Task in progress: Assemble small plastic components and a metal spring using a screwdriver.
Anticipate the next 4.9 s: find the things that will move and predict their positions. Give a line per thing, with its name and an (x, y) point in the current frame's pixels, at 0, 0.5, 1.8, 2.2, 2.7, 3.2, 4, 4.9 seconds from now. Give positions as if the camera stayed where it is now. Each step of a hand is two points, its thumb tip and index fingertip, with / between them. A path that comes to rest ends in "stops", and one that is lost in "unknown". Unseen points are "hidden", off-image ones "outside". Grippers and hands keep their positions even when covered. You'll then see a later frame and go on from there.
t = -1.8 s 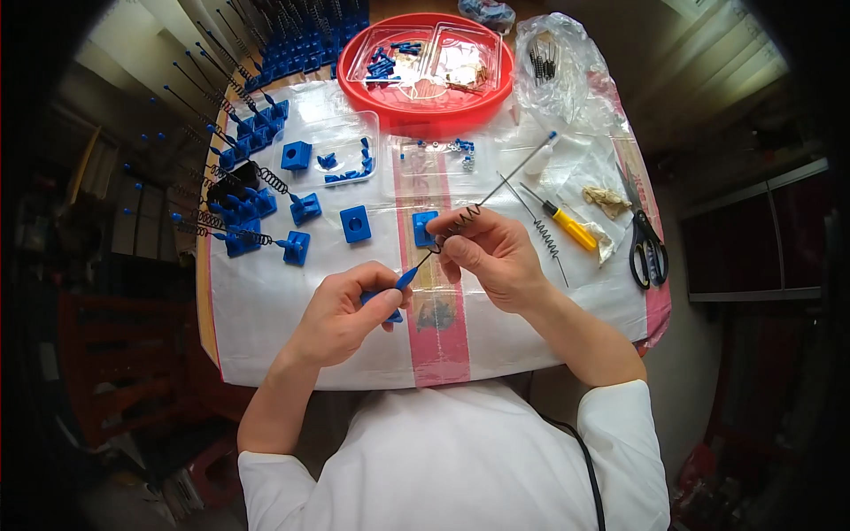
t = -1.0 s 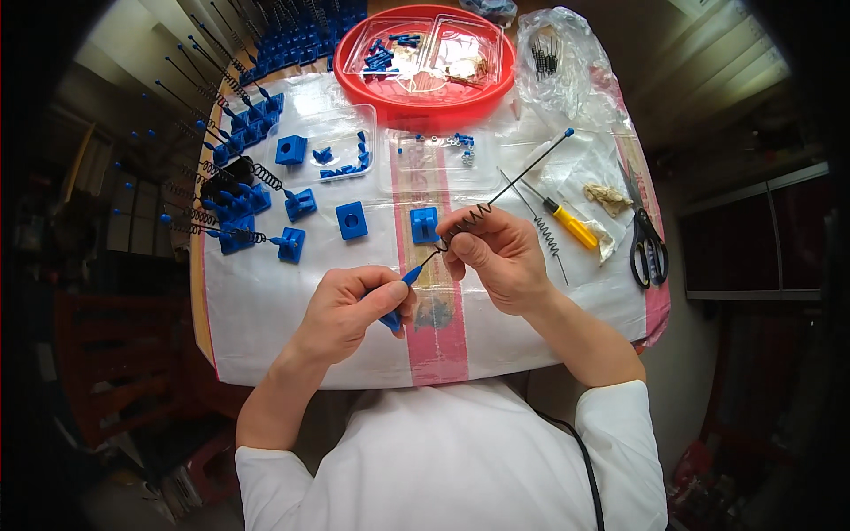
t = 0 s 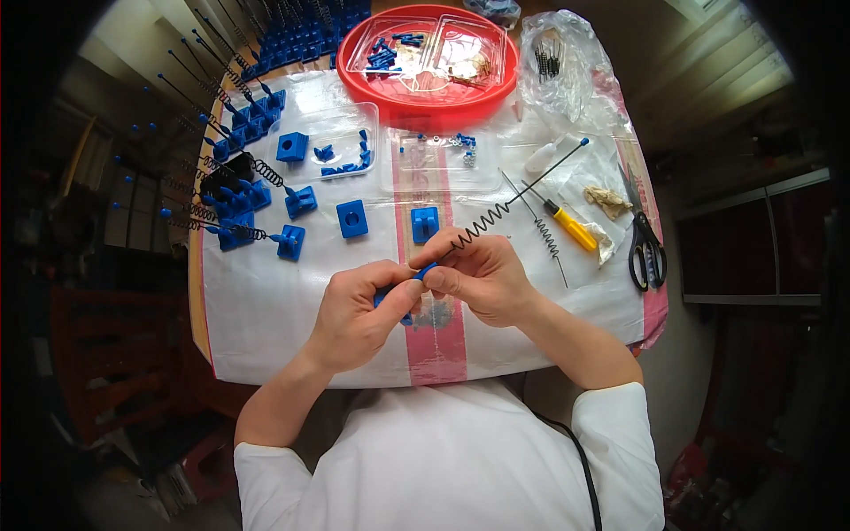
blue base with spring rod: (481, 226) (484, 231) (410, 266) (401, 267) (359, 287) (192, 284) (236, 199) (236, 199)
blue base with spring rod: (203, 212) (203, 212) (203, 212) (203, 212) (203, 212) (203, 212) (203, 212) (181, 295)
left hand: (416, 286)/(425, 292) (419, 288)/(427, 295) (351, 311)/(359, 310) (346, 311)/(354, 311) (343, 311)/(344, 299) (245, 270)/(239, 265) (253, 238)/(244, 226) (203, 285)/(207, 278)
right hand: (431, 276)/(417, 262) (436, 281)/(425, 269) (534, 191)/(521, 185) (530, 193)/(518, 186) (455, 210)/(441, 174) (335, 219)/(326, 177) (372, 262)/(362, 234) (461, 290)/(451, 262)

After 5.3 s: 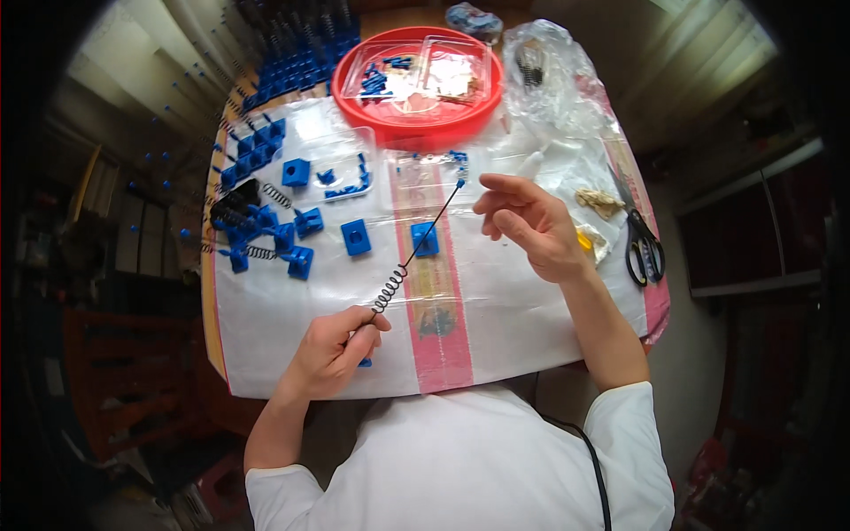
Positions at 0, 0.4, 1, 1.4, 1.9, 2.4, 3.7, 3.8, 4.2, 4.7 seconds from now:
blue base with spring rod: (388, 291) (424, 277) (396, 286) (420, 272) (477, 239) (496, 237) (496, 240) (498, 247) (507, 247) (507, 247)
left hand: (368, 329)/(380, 330) (378, 309)/(387, 317) (358, 315)/(356, 317) (361, 311)/(372, 299) (408, 279)/(420, 263) (414, 299)/(421, 260) (421, 303)/(427, 267) (423, 308)/(430, 272) (438, 315)/(449, 283) (441, 314)/(453, 292)
right hand: (499, 216)/(483, 183) (512, 227)/(504, 213) (503, 274)/(508, 267) (529, 251)/(530, 246) (490, 255)/(478, 224) (497, 257)/(489, 237) (477, 269)/(470, 242) (467, 281)/(457, 255) (470, 285)/(463, 268) (470, 287)/(464, 275)

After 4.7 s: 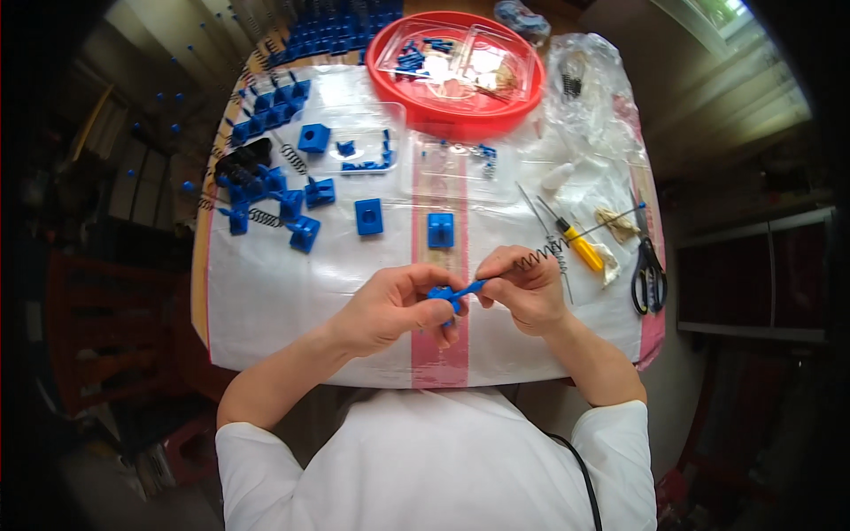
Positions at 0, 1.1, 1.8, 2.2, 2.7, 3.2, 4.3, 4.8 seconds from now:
blue base with spring rod: (537, 256) (220, 206) (234, 187) (232, 185) (240, 180) stops
blue base with spring rod: (202, 202) (202, 202) (202, 202) (202, 202) (202, 202) (202, 202) (443, 260) (432, 257)
blue base with spring rod: (266, 218) (266, 218) (266, 218) (266, 218) (272, 216) (286, 221) stops
left hand: (452, 311)/(466, 290) (260, 228)/(255, 224) (263, 210)/(259, 192) (267, 215)/(257, 196) (313, 253)/(300, 232) (254, 246)/(244, 230) (369, 302)/(379, 300) (360, 291)/(368, 299)
right hand: (484, 288)/(480, 275) (495, 274)/(487, 254) (437, 295)/(425, 276) (304, 177)/(318, 157) (303, 179)/(313, 169) (304, 190)/(305, 169) (529, 221)/(516, 186) (531, 220)/(523, 217)

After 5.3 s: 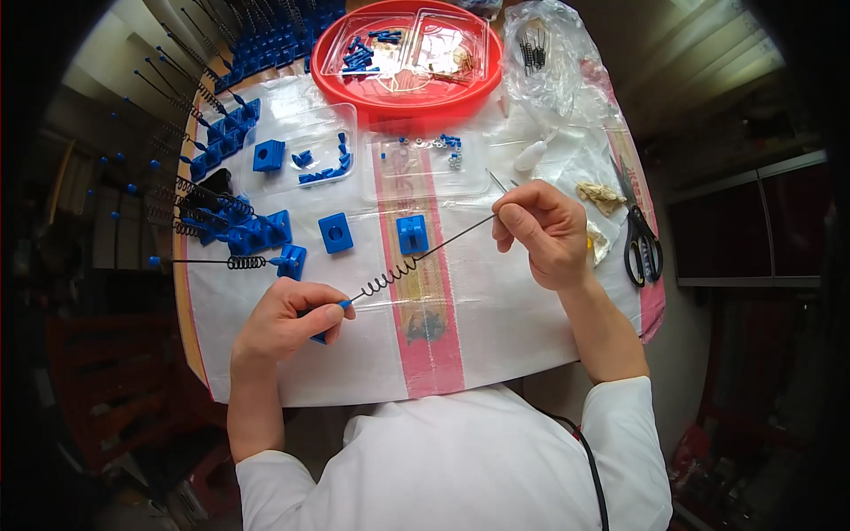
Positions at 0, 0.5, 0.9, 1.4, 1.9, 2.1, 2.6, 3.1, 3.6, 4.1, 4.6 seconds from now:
blue base with spring rod: (389, 277) (392, 279) (422, 255) (484, 237) (489, 242) (488, 245) (488, 248) (472, 244) (472, 253) (211, 311) (183, 243)
left hand: (339, 311)/(349, 317) (342, 310)/(352, 317) (353, 305)/(365, 293) (403, 275)/(405, 286) (413, 279)/(411, 288) (412, 280)/(412, 292) (408, 280)/(405, 292) (397, 277)/(391, 290) (413, 306)/(425, 292) (288, 342)/(280, 329) (213, 256)/(213, 248)
right hand: (508, 209)/(498, 208) (515, 210)/(504, 209) (550, 181)/(536, 176) (434, 274)/(419, 255) (436, 284)/(429, 269) (437, 288)/(429, 270) (436, 291)/(426, 255) (485, 250)/(468, 228) (481, 261)/(468, 236) (475, 268)/(461, 229) (462, 269)/(448, 242)

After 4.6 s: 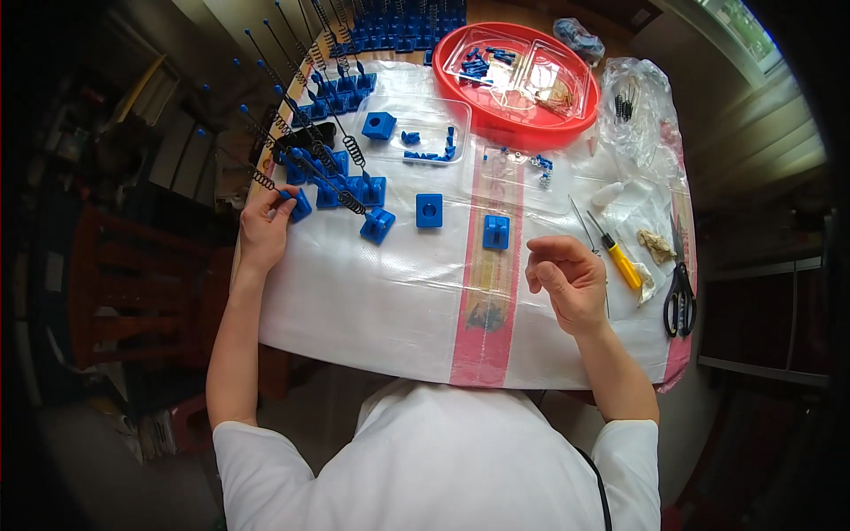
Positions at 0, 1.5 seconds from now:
blue base with spring rod: (263, 179) (260, 145)
left hand: (291, 200)/(294, 193) (283, 163)/(282, 160)

